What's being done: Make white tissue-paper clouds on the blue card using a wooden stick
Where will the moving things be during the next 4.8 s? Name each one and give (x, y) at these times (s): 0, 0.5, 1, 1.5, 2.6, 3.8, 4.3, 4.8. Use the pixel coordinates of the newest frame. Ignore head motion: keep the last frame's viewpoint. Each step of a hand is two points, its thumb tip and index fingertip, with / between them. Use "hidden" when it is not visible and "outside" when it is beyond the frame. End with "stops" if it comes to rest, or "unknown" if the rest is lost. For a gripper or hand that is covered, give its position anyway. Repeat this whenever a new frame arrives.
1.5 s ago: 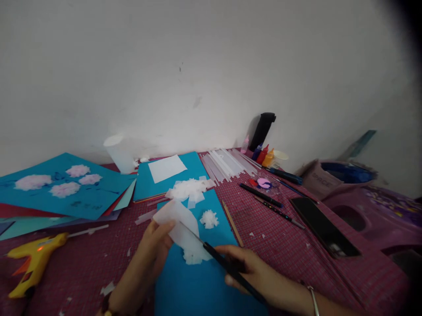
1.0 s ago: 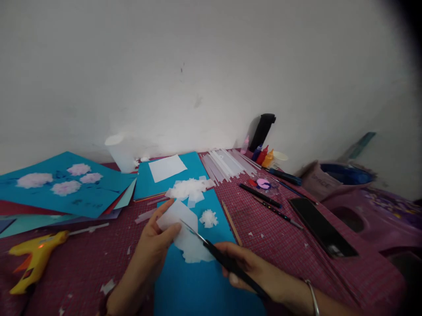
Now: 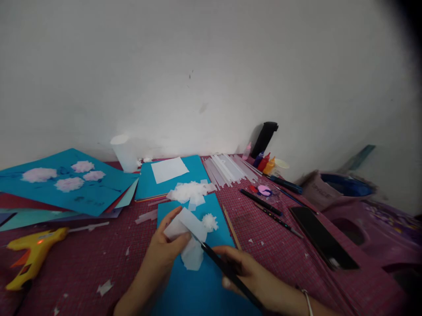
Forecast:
black-handled scissors: (220, 262) (218, 259) (217, 260) (201, 251) (208, 209) (213, 188) (209, 190) (209, 190)
white tissue paper piece: (187, 230) (189, 237) (191, 242) (174, 238) (164, 209) (176, 190) (183, 189) (182, 188)
left hand: (194, 231)/(180, 208) (183, 225)/(180, 227) (189, 229)/(183, 238) (175, 233)/(174, 226) (172, 204)/(177, 195) (186, 184)/(183, 186) (192, 180)/(188, 187) (191, 181)/(188, 186)
right hand: (221, 288)/(207, 257) (230, 288)/(211, 264) (229, 287)/(209, 261) (212, 271)/(196, 257) (220, 215)/(207, 224) (219, 191)/(213, 200) (216, 192)/(208, 200) (213, 191)/(209, 200)

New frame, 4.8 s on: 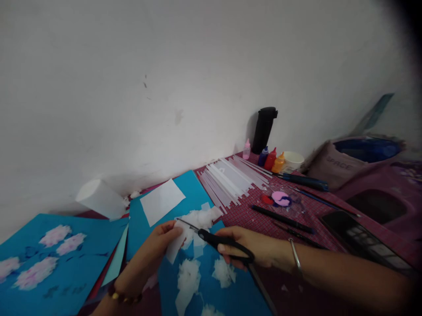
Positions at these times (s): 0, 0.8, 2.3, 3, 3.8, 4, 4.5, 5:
black-handled scissors: (211, 239) (208, 239) (209, 239) (213, 237) (245, 306) (227, 294) (213, 261) (212, 258)
white tissue paper piece: (175, 243) (179, 236) (183, 234) hidden hidden hidden hidden hidden
white tissue paper strip: (183, 297) (183, 297) (183, 297) (183, 297) (150, 266) (156, 254) (168, 251) (170, 250)
right hand: (216, 250)/(214, 249) (214, 250)/(213, 250) (212, 256)/(209, 247) (227, 243)/(222, 252) outside/(244, 314) outside/(231, 303) (225, 292)/(209, 271) (225, 277)/(215, 269)

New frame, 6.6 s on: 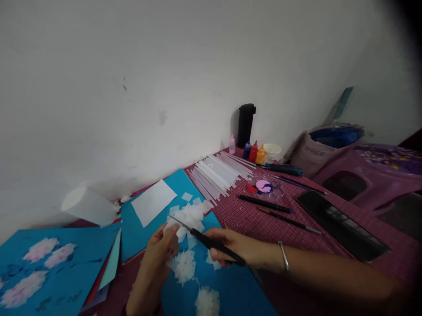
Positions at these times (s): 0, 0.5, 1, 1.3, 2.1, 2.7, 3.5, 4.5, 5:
black-handled scissors: (204, 240) (204, 239) (205, 233) (204, 241) (205, 235) (203, 239) (205, 230) (205, 241) (205, 238)
white tissue paper strip: (172, 237) (173, 236) (162, 237) (164, 236) (172, 238) (171, 238) (175, 231) stops
left hand: (180, 223)/(170, 237) (178, 225)/(172, 238) (167, 229)/(161, 235) (169, 226)/(164, 232) (177, 234)/(174, 238) (175, 230)/(172, 234) (176, 228)/(170, 237) (174, 229)/(173, 239) (178, 228)/(177, 236)
right hand: (207, 258)/(202, 246) (206, 252)/(204, 245) (211, 239)/(212, 242) (213, 250)/(211, 252) (208, 247)/(208, 244) (212, 247)/(211, 250) (212, 237)/(211, 242) (211, 257)/(206, 249) (207, 256)/(205, 246)

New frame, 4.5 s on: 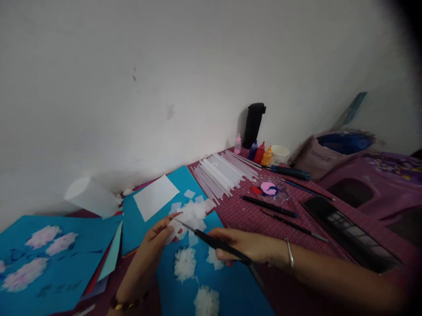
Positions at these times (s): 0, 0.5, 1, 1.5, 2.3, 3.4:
black-handled scissors: (208, 240) (208, 237) (209, 233) (208, 237) (209, 233) (233, 211)
white tissue paper strip: (177, 229) (178, 229) (177, 228) (162, 220) (175, 224) hidden
left hand: (176, 225)/(174, 236) (180, 225)/(179, 233) (179, 225)/(179, 232) (167, 219)/(165, 225) (180, 223)/(178, 231) (164, 235)/(170, 212)
right hand: (215, 257)/(208, 249) (210, 255)/(207, 245) (210, 247)/(210, 243) (216, 248)/(215, 248) (215, 242)/(213, 244) (234, 221)/(225, 205)

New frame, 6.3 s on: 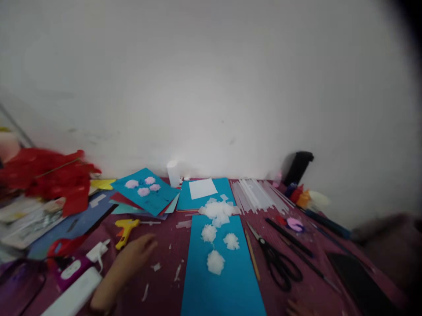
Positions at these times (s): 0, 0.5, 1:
yellow hot glue gun: (126, 228) (164, 241) (213, 257)

